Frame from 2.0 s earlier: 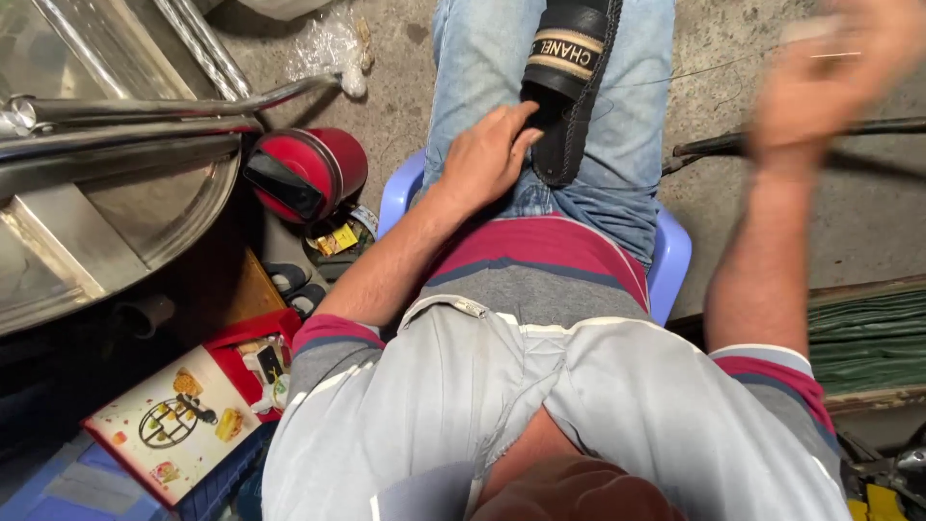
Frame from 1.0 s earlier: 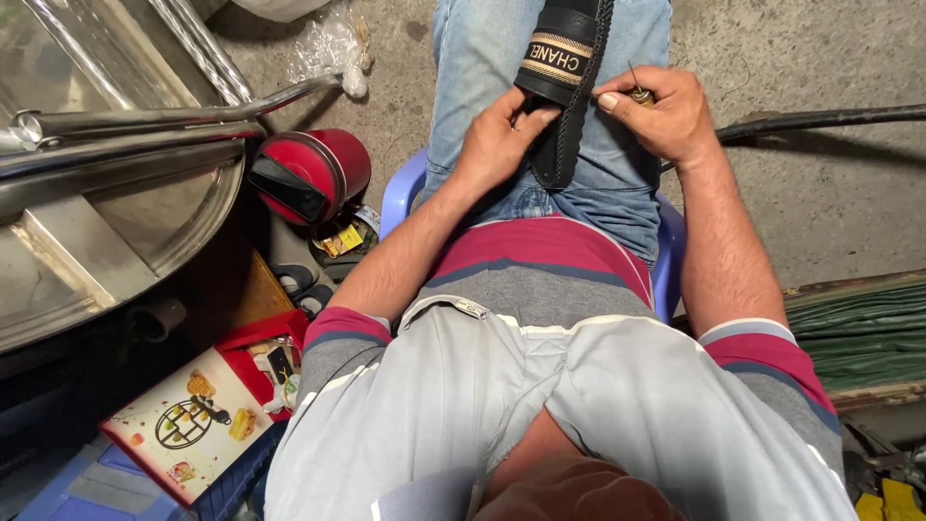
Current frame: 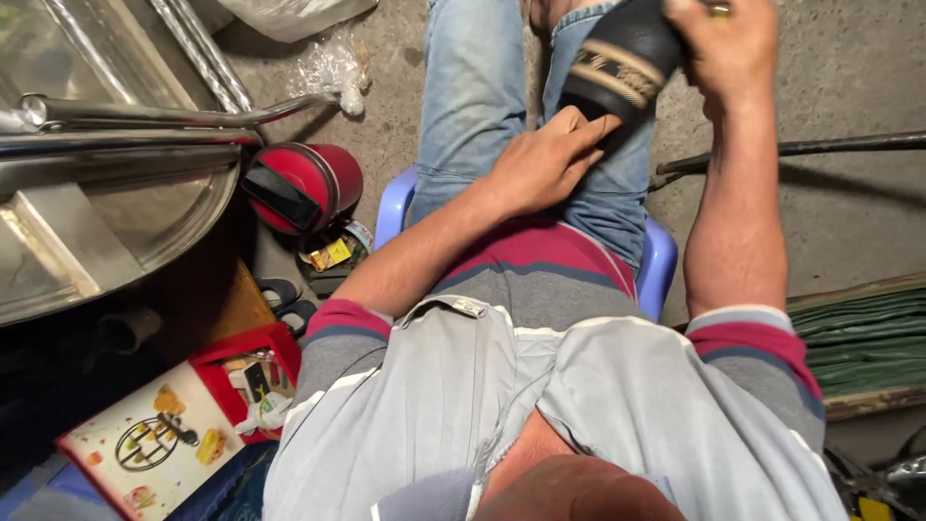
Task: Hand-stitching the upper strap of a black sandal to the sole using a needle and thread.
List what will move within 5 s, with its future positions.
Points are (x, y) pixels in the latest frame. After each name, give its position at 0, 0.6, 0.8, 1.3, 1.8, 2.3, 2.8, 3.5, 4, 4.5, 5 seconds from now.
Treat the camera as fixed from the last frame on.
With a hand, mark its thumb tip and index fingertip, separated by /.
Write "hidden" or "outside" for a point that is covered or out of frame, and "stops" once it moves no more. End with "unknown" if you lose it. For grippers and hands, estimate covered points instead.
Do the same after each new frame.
black Chanel slide sandal: (615, 72) (722, 22) (682, 39) (669, 41) (683, 28) (583, 129) (563, 114) (553, 88) (557, 87) (570, 88) (577, 89)
wooden-handled stitching awl: (718, 10) (719, 143) (696, 156) (684, 154) (713, 138) (626, 30) (621, 49) (614, 76) (603, 67) stops
black sewing thread: hidden hidden hidden (557, 92) (531, 70) (501, 45) (466, 17) stops
left hand: (599, 156)/(618, 119) (512, 128)/(513, 160) (514, 124)/(514, 155) (513, 117)/(512, 148) (254, 24)/(274, 33) (561, 148)/(569, 105) (574, 107)/(567, 32) (555, 102)/(560, 17) (565, 99)/(572, 20) (585, 103)/(589, 13) (594, 100)/(595, 9)
right hand: outside (718, 115)/(740, 101) (694, 128)/(720, 123) (682, 125)/(703, 107) (707, 109)/(724, 90) (598, 32)/(598, 26) (623, 19)/(602, 12) (632, 87)/(599, 67) (619, 77)/(591, 55) (615, 79)/(600, 51) (622, 63)/(602, 51)

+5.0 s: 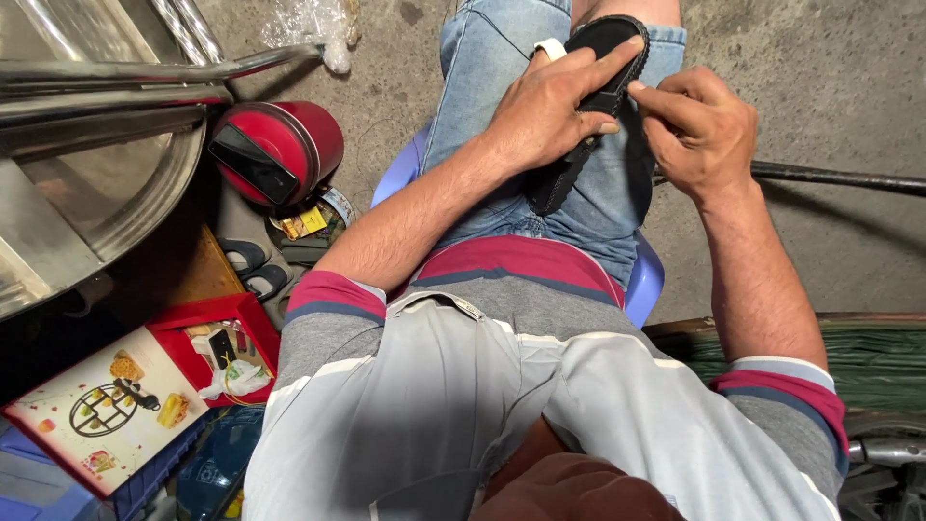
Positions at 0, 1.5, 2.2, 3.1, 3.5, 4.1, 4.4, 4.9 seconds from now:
black Chanel slide sandal: (596, 110) (576, 104) (576, 104) (576, 104) (576, 104) (584, 122) (589, 124) (582, 130)
wooden-handled stitching awl: (637, 97) (678, 128) (678, 128) (672, 126) (673, 123) (633, 101) (637, 101) (772, 158)
black sewing thread: (499, 32) (558, 205) (495, 116) (513, 70) (612, 156) (609, 130) (575, 117) (521, 97)
left hand: (614, 128)/(635, 37) (540, 208)/(551, 183) (454, 110)/(461, 103) (561, 198)/(562, 197) (607, 161)/(618, 153) (592, 91)/(587, 75) (587, 100)/(591, 89) (492, 122)/(501, 90)
right hand: (652, 101)/(634, 87) (576, 208)/(574, 198) (669, 205)/(664, 197) (681, 139)/(680, 141) (613, 160)/(621, 142) (623, 110)/(623, 88) (644, 131)/(634, 86) (719, 160)/(745, 162)

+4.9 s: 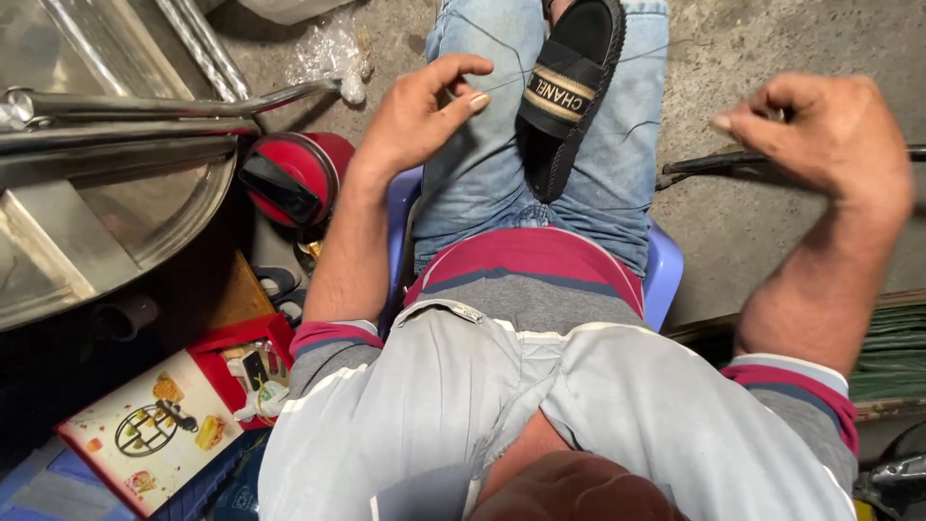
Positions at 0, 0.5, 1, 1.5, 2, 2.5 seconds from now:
black Chanel slide sandal: (569, 98) (569, 98) (569, 98) (568, 106) (556, 123) (551, 121)
wooden-handled stitching awl: (776, 113) (699, 64) (844, 145) (780, 135) (847, 110) hidden
black sewing thread: (509, 78) (500, 45) (646, 67) (674, 98) (678, 112) (611, 154)
left hand: (482, 102)/(489, 72) (383, 165)/(380, 174) (400, 153)/(407, 175) (616, 122)/(646, 69) (584, 142)/(607, 117) (519, 126)/(526, 130)
right hand: (719, 123)/(748, 123) (662, 63)/(664, 69) outside (728, 133)/(697, 127) (806, 96)/(764, 100) (682, 156)/(675, 148)

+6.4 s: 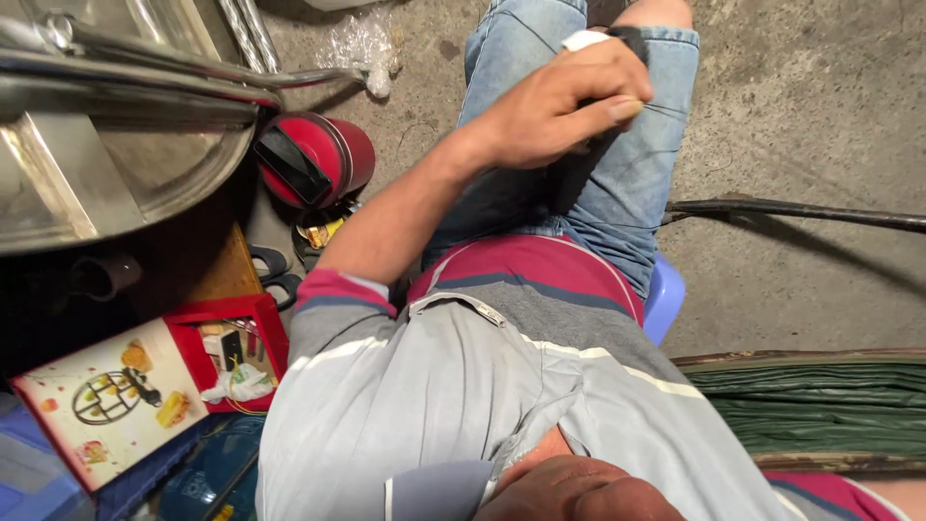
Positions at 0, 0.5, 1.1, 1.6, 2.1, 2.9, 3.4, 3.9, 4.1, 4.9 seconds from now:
black Chanel slide sandal: (593, 133) (607, 114) (593, 119) (608, 105) (589, 122) (595, 127) (599, 126) (595, 119) stops
wooden-handled stitching awl: hidden hidden hidden (665, 56) (648, 85) (635, 113) (638, 113) (636, 107) (637, 111) (696, 105)
black sewing thread: (668, 110) (728, 98) (541, 60) hidden hidden (552, 53) (552, 53) (591, 90) (604, 92) (653, 102)
left hand: (634, 105)/(612, 124) (647, 47)/(642, 76) (389, 12)/outside (613, 133)/(639, 46) (598, 133)/(611, 82) (606, 118)/(609, 104) (617, 119)/(623, 110) (573, 116)/(570, 110) (604, 120)/(601, 125) (607, 97)/(628, 88)

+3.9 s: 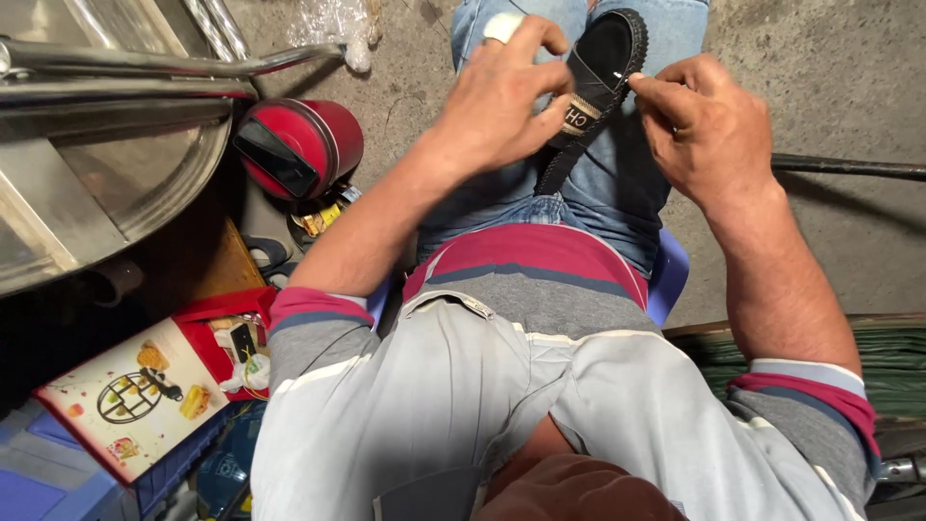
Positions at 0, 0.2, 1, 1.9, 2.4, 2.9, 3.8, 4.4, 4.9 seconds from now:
black Chanel slide sandal: (590, 101) (591, 106) (587, 104) (583, 99) (578, 104) (583, 102) (581, 101) (571, 105) (571, 105)
wooden-handled stitching awl: (637, 82) (638, 86) (705, 76) (651, 115) (661, 89) (668, 90) (679, 92) (713, 59) (646, 79)
black sewing thread: (586, 65) (600, 67) (657, 75) (584, 78) (596, 81) (717, 98) (620, 86) hidden hidden
left hand: (565, 100)/(562, 93) (599, 108)/(596, 113) (603, 76)/(627, 63) (560, 98)/(571, 68) (585, 72)/(586, 58) (539, 111)/(535, 110) (583, 77)/(605, 70) (516, 30)/outside (558, 76)/(556, 55)
right hand: (640, 97)/(633, 80) (644, 99)/(630, 78) (728, 101)/(708, 71) (618, 121)/(622, 118) (613, 77)/(612, 77) outside (635, 83)/(629, 79) (686, 59)/(675, 34) (657, 100)/(640, 72)

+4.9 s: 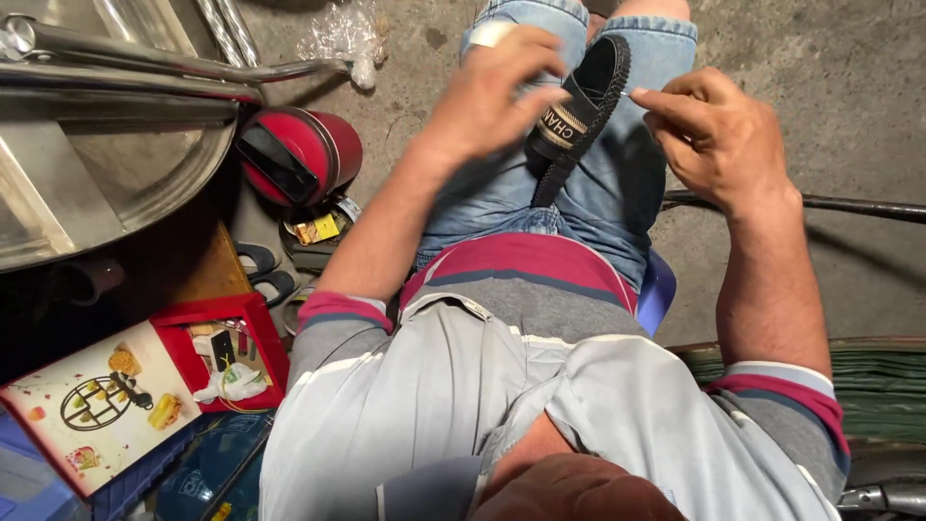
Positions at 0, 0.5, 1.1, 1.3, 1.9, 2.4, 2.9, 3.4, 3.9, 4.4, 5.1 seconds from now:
black Chanel slide sandal: (577, 119) (585, 119) (596, 120) (594, 119) (591, 117) (600, 116) (594, 117) (594, 119) (596, 118) (591, 113) (585, 118)
wooden-handled stitching awl: (642, 101) (631, 97) (640, 94) (639, 96) (635, 95) (637, 97) (649, 101) (634, 95) (638, 95) (634, 87) (699, 109)
black sewing thread: hidden (523, 29) (523, 29) (523, 29) (597, 80) (523, 24) (526, 25) (521, 28) (520, 35) (522, 26) hidden
left hand: (564, 93)/(562, 74) (605, 105)/(602, 96) (620, 103)/(624, 94) (618, 104)/(622, 97) (563, 113)/(568, 119) (596, 88)/(614, 58) (597, 100)/(596, 74) (603, 105)/(596, 97) (615, 105)/(604, 97) (593, 76)/(580, 58) (607, 84)/(638, 65)
right hand: (651, 121)/(637, 95) (655, 119)/(627, 89) (657, 112)/(638, 83) (658, 110)/(637, 86) (641, 106)/(631, 90) (636, 104)/(632, 89) (660, 116)/(647, 98) (646, 114)/(634, 86) (644, 104)/(635, 86) (639, 98)/(634, 85) (654, 116)/(677, 64)

